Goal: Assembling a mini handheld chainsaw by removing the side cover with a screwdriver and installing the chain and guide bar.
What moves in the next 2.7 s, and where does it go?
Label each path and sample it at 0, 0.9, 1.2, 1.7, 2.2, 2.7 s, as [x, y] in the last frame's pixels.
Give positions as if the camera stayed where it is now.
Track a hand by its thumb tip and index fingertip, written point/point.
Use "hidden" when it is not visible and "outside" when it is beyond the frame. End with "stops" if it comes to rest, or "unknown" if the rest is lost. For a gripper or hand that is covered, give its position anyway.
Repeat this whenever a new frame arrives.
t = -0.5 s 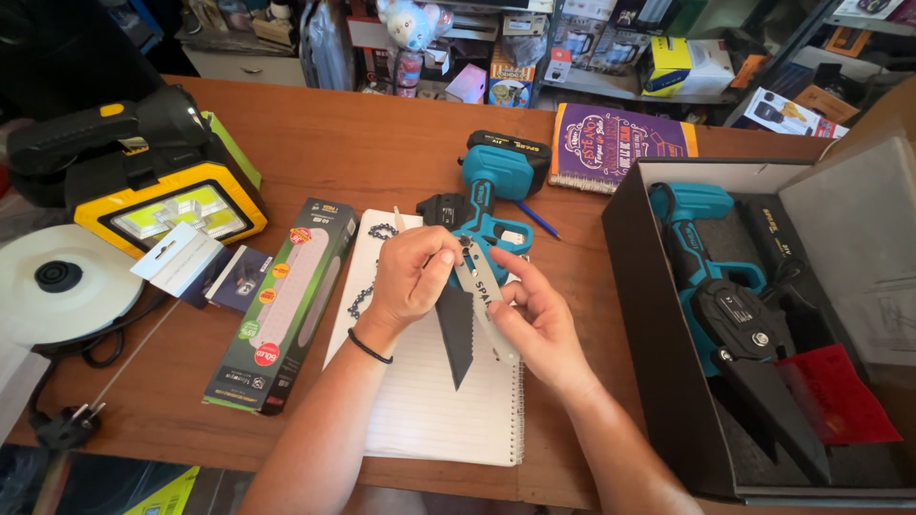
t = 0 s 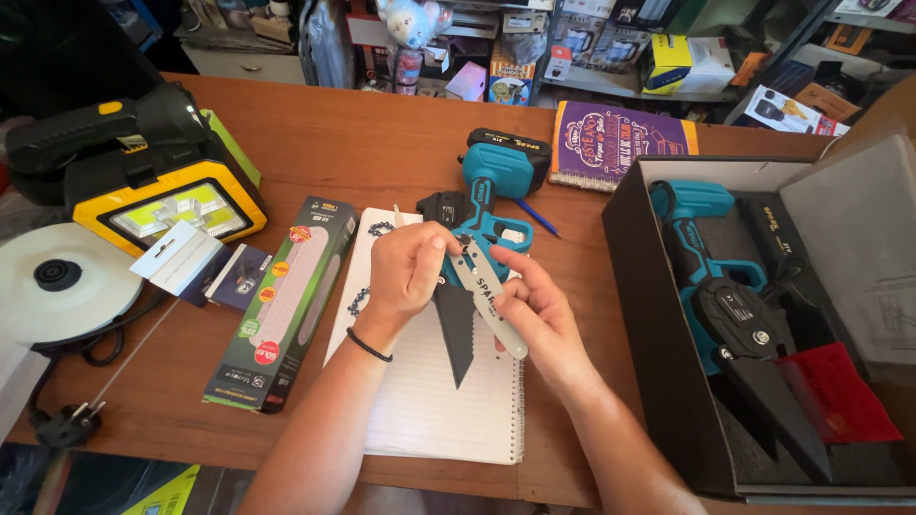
silver chainsaw guide bar: [490, 295] [490, 296] [494, 293] [501, 287] [501, 284] [530, 264]
dark metal saw chain: [365, 290] [365, 290] [365, 290] [365, 290] [365, 290] [397, 273]
left hand: [442, 232]/[463, 246] [445, 230]/[463, 246] [441, 229]/[458, 253] [447, 230]/[453, 261] [439, 223]/[454, 243] [408, 244]/[391, 240]
right hand: [502, 300]/[493, 252] [505, 300]/[494, 255] [512, 295]/[500, 255] [517, 286]/[515, 252] [513, 289]/[510, 251] [537, 269]/[541, 232]

